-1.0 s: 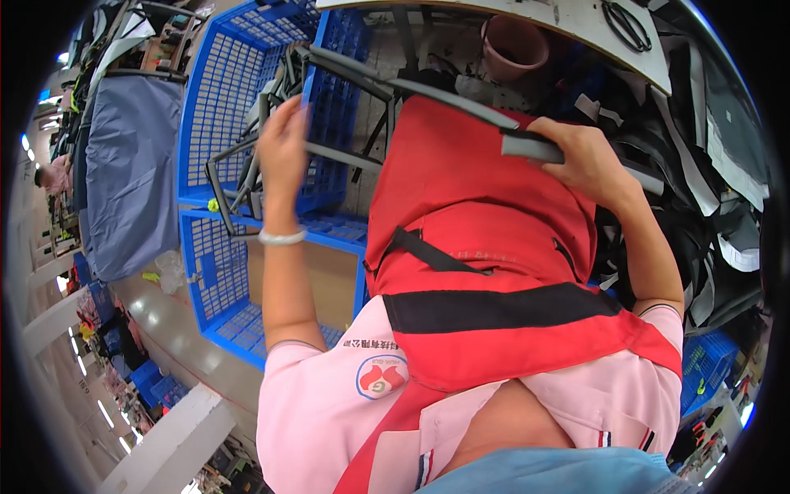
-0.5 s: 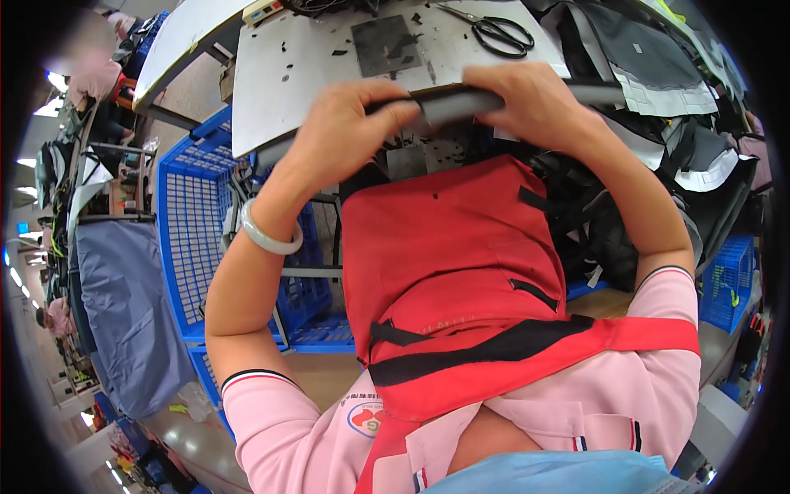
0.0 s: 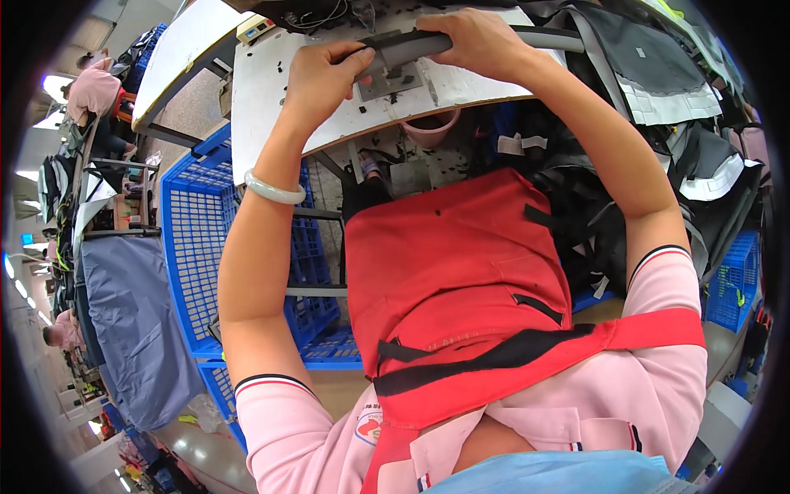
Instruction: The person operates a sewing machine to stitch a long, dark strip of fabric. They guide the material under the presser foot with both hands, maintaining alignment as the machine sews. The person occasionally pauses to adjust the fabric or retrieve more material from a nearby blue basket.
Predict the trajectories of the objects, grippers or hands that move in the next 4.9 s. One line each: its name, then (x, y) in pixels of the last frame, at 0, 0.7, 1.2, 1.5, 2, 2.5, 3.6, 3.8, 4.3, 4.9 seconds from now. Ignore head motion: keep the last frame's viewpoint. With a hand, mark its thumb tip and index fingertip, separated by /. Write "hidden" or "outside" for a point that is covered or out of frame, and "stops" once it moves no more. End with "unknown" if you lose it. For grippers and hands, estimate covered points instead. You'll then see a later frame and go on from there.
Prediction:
long gray fabric strip: (370, 59) (318, 120) (377, 126) (374, 65) (366, 53) (315, 108) (382, 51) (376, 44) (338, 126) (391, 88)
bundle of short gray fabric strips: (484, 40) (484, 75) (503, 80) (505, 43) (492, 31) (501, 59) (501, 30) (499, 24) (484, 97) (516, 65)
left hand: (373, 52)/(370, 54) (343, 66)/(337, 66) (375, 127)/(376, 141) (365, 65)/(361, 58) (356, 48)/(353, 47) (336, 65)/(333, 60) (372, 53)/(367, 50) (363, 46)/(360, 41) (377, 78)/(369, 72) (371, 91)/(371, 89)
right hand: (438, 52)/(422, 25) (436, 86)/(412, 65) (460, 109)/(448, 66) (460, 65)/(457, 27) (445, 53)/(447, 15) (445, 81)/(432, 48) (457, 52)/(460, 2) (450, 45)/outside (440, 112)/(425, 92) (476, 87)/(469, 33)

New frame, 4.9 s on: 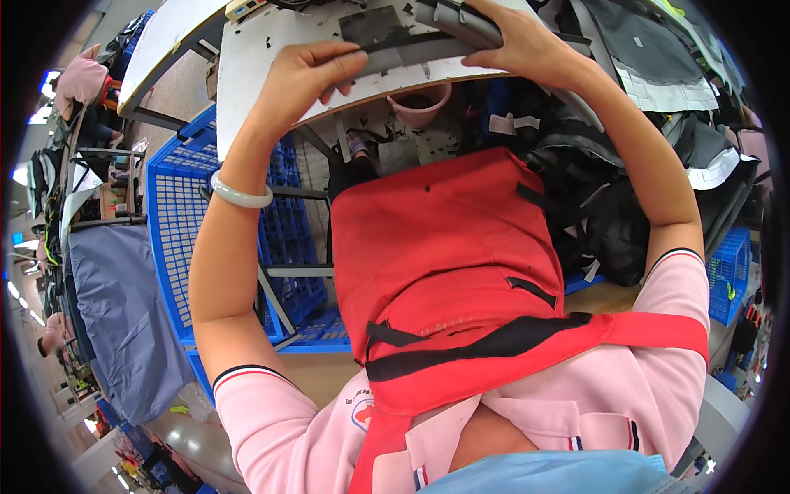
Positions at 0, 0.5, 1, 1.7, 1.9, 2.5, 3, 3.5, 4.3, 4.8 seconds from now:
long gray fabric strip: (383, 58) (359, 25) (315, 26) (384, 74) (369, 38) (357, 21) (353, 13) (353, 9) (277, 37) (296, 138)
bundle of short gray fabric strips: (512, 40) (506, 20) (522, 29) (522, 51) (516, 31) (511, 26) (507, 24) (520, 28) (555, 33) (654, 184)
left hand: (362, 60)/(362, 60) (342, 24)/(339, 24) (315, 13)/(319, 12) (370, 76)/(370, 84) (351, 38)/(342, 35) (335, 16)/(337, 17) (330, 12)/(334, 12) (331, 9)/(334, 10) (275, 28)/(282, 30) (342, 75)/(333, 90)
right hand: (471, 59)/(465, 7) (447, 26)/outside (448, 14)/outside (492, 63)/(476, 20) (472, 39)/(461, 2) (458, 19)/outside (449, 10)/outside (449, 4)/outside outside (636, 169)/(652, 108)

